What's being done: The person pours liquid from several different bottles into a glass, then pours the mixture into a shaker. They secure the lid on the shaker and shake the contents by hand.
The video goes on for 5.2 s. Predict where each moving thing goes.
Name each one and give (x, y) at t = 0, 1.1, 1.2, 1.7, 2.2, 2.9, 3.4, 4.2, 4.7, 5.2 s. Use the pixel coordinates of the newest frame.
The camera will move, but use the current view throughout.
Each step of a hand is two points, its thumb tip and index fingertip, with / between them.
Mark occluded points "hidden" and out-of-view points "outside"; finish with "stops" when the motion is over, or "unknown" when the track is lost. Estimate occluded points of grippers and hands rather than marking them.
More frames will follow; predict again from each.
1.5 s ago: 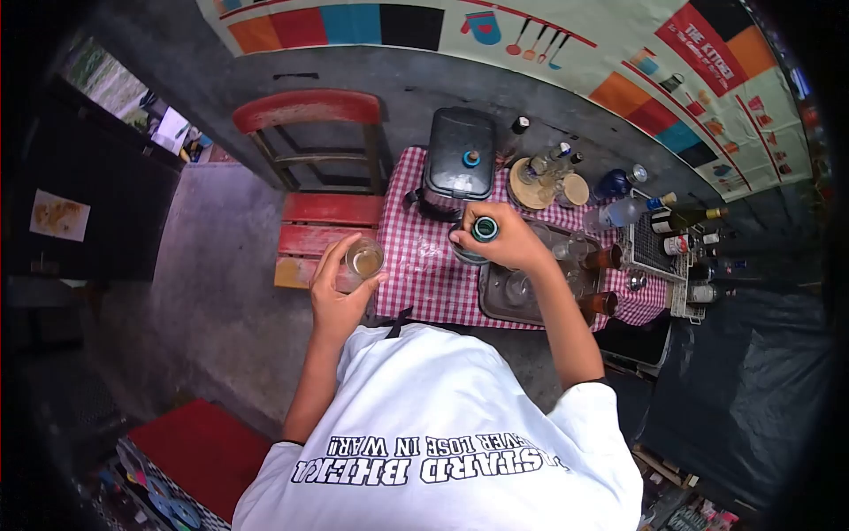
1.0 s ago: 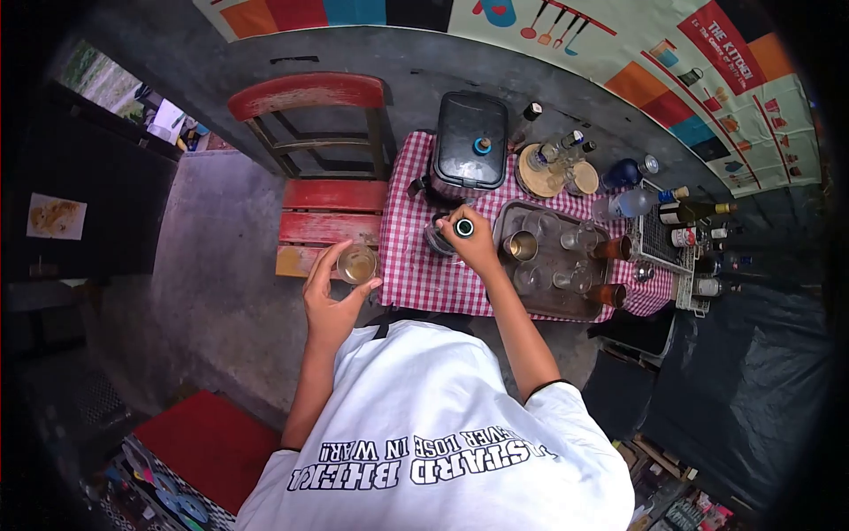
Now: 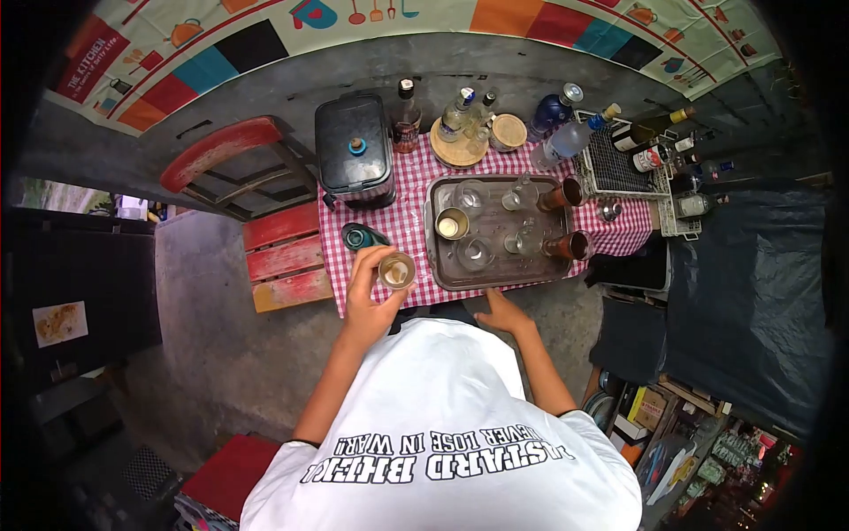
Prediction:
small clear shot glass: (395, 271) (447, 224) (450, 220) (454, 216) (364, 280) (279, 289) (265, 280) (351, 260) (430, 259) (452, 256)
dark green bottle with teal neck: (362, 239) (362, 239) (362, 239) (362, 239) (362, 239) (359, 236) (364, 238) (406, 246) (476, 254) (507, 268)
left hand: (412, 287)/(394, 249) (451, 234)/(438, 209) (454, 231)/(443, 205) (466, 229)/(452, 197) (386, 294)/(360, 262) (296, 303)/(275, 271) (279, 296)/(260, 260) (365, 288)/(348, 236) (434, 284)/(438, 239) (451, 272)/(457, 236)
right hand: (474, 314)/(482, 285) (505, 318)/(508, 307) (507, 316)/(509, 305) (512, 308)/(513, 297) (454, 288)/(446, 260) (344, 251)/(343, 226) (344, 240)/(344, 237) (379, 273)/(398, 251) (454, 284)/(476, 258) (468, 288)/(489, 269)

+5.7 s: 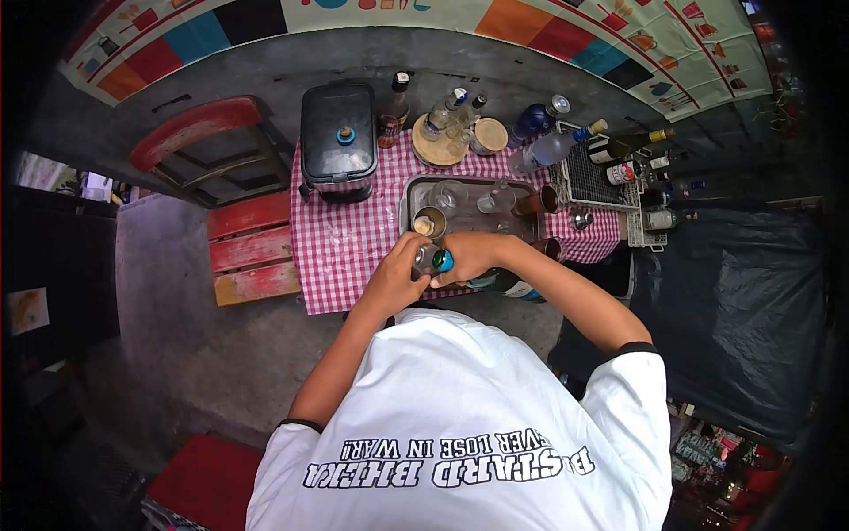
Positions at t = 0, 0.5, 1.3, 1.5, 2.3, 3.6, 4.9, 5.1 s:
small clear shot glass: (426, 260) (410, 263) (393, 268) (390, 268) (393, 272) (386, 275) (248, 289) (242, 290)
dark green bottle with teal neck: (478, 275) (470, 280) (453, 289) (451, 290) (451, 297) (440, 298) (348, 242) (343, 227)
left hand: (425, 274)/(428, 241) (414, 279)/(413, 247) (397, 281)/(397, 253) (395, 281)/(395, 253) (397, 284)/(396, 259) (391, 288)/(390, 262) (275, 302)/(245, 268) (265, 301)/(236, 271)
right hand: (436, 286)/(456, 279) (419, 289)/(440, 284) (408, 292)/(421, 290) (404, 293)/(416, 290) (406, 297)/(414, 294) (395, 302)/(407, 298) (313, 246)/(330, 244) (310, 231)/(321, 226)

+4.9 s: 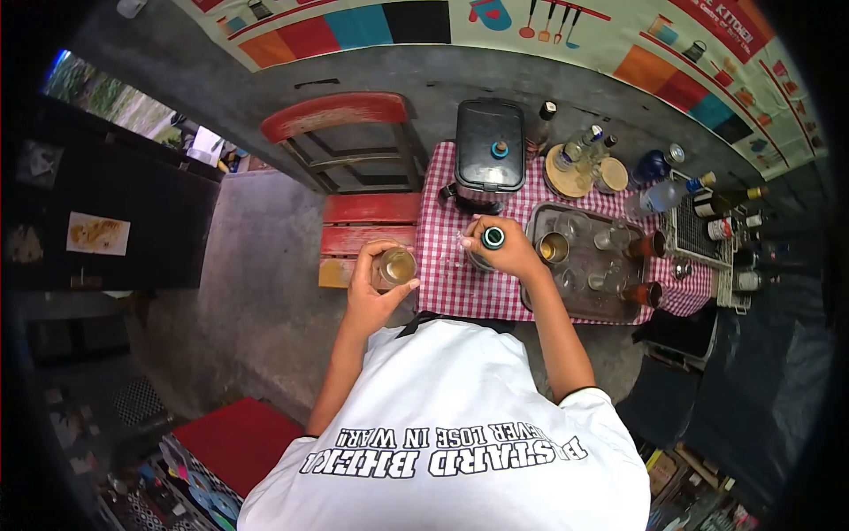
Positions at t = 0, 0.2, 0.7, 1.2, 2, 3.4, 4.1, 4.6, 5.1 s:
small clear shot glass: (395, 267) (388, 266) (428, 251) (561, 261) (585, 255) (522, 293) (454, 265) (459, 261) (460, 257)
dark green bottle with teal neck: (486, 248) (479, 235) (473, 232) (472, 235) (472, 235) (472, 235) (480, 235) (481, 235) (473, 221)
left hand: (418, 285)/(398, 247) (406, 282)/(385, 248) (440, 275)/(418, 237) (547, 281)/(537, 245) (573, 265)/(565, 238) (512, 303)/(508, 280) (457, 276)/(453, 253) stops
right hand: (462, 243)/(476, 245) (455, 230)/(464, 228) (466, 243)/(471, 206) (553, 317)/(555, 302) (582, 353)/(585, 339) (516, 301)/(512, 278) (480, 246)/(486, 212) (475, 245)/(482, 223) (481, 230)/(474, 208)

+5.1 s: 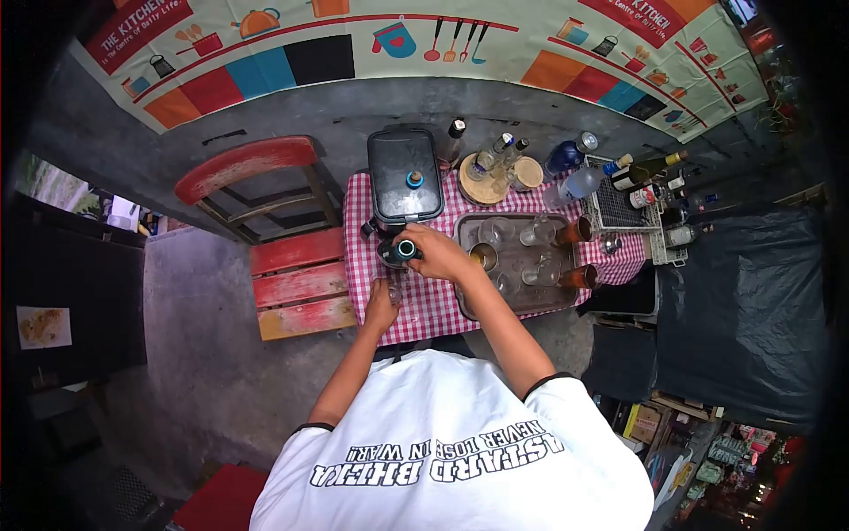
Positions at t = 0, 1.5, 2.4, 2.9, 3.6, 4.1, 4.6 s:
clear glass bottle with blue label: (487, 159) (491, 170) (509, 235) (505, 267) (536, 279) (576, 300) (567, 285)
blue bottle cap with white top: (507, 138) (499, 150) (587, 205) (576, 233) (598, 260) (638, 275) (631, 257)
left hand: (397, 304)/(388, 280) (413, 338)/(401, 327) (452, 259)/(454, 236) (500, 313)/(486, 259) (542, 305)/(527, 270) (590, 330)/(579, 282) (575, 311)/(561, 270)
right hand: (411, 261)/(400, 242) (502, 161)/(499, 147) (583, 203)/(572, 201) (560, 242)/(560, 233) (590, 252)/(594, 253) (629, 278)/(635, 266) (631, 282)/(630, 243)

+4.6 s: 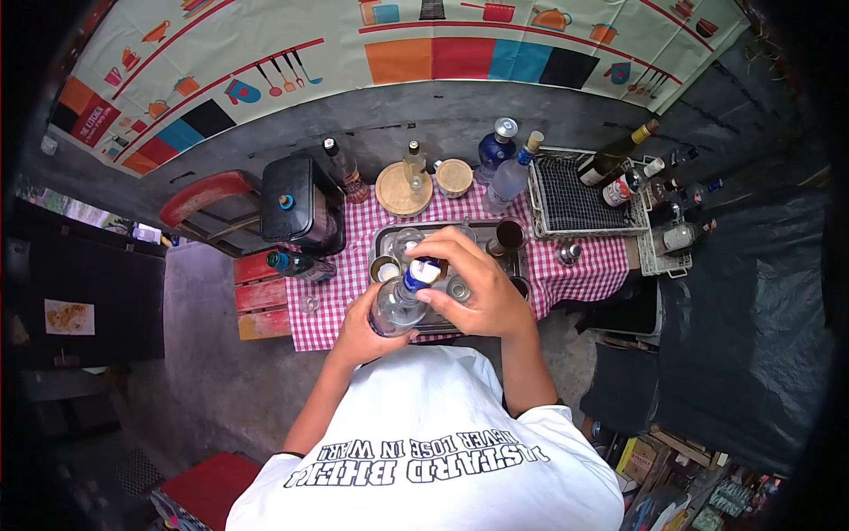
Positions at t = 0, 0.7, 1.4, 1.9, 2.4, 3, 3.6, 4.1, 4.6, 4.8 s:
clear glass bottle with blue label: (399, 304) (358, 316) (299, 324) (273, 335) (255, 330) (257, 328) (234, 327) (242, 322) (313, 341) (336, 337)
blue bottle cap with white top: (423, 272) (361, 296) (280, 307) (225, 325) (227, 313) (201, 315) (290, 217) stops
left hand: (416, 336)/(400, 287) (367, 347)/(356, 292) (304, 352)/(294, 302) (276, 365)/(277, 314) (260, 358)/(255, 314) (261, 355)/(252, 311) (243, 351)/(229, 316) (252, 347)/(242, 309) (314, 367)/(308, 318) (332, 360)/(321, 316)
right hand: (419, 308)/(413, 252) (349, 331)/(355, 272) (268, 332)/(270, 286) (235, 342)/(212, 307) (226, 341)/(226, 301) (207, 329)/(197, 306) (291, 229)/(291, 207) (253, 337)/(259, 278) (282, 369)/(301, 293) (304, 364)/(318, 298)

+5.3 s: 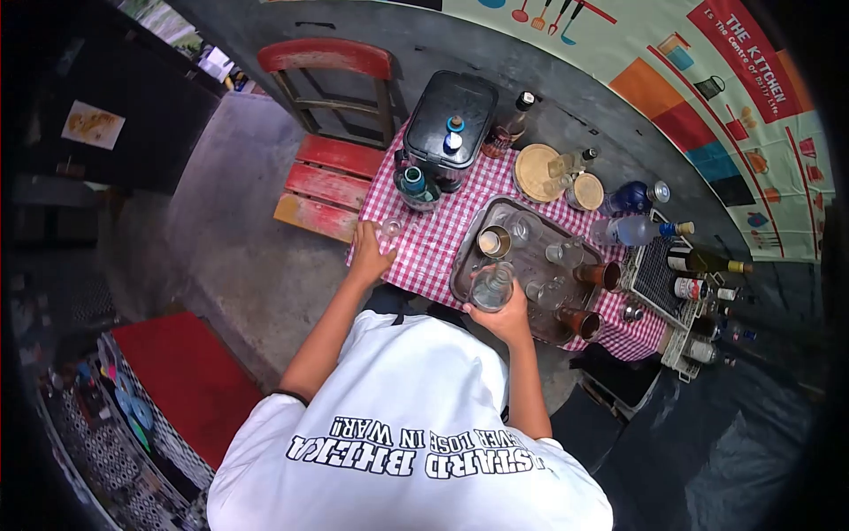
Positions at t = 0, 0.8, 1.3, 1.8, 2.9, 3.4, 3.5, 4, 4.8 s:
small clear shot glass: (390, 231) (414, 244) (445, 271) (418, 257) (384, 245) (379, 241) (379, 241) (380, 243) (332, 229)
clear glass bottle with blue label: (492, 287) (523, 309) (524, 292) (491, 281) (454, 271) (446, 265) (446, 266) (449, 268) (417, 247)
left hand: (394, 250)/(380, 227) (426, 253)/(411, 236) (445, 289)/(451, 251) (426, 280)/(432, 238) (392, 267)/(399, 228) (388, 265)/(395, 223) (389, 264)/(396, 222) (388, 269)/(396, 226) (346, 253)/(344, 213)
right hand: (464, 307)/(487, 270) (506, 331)/(529, 296) (527, 321)/(539, 273) (507, 316)/(520, 261) (470, 314)/(490, 257) (466, 306)/(485, 257) (465, 307)/(484, 258) (460, 311)/(483, 252) (410, 265)/(425, 241)

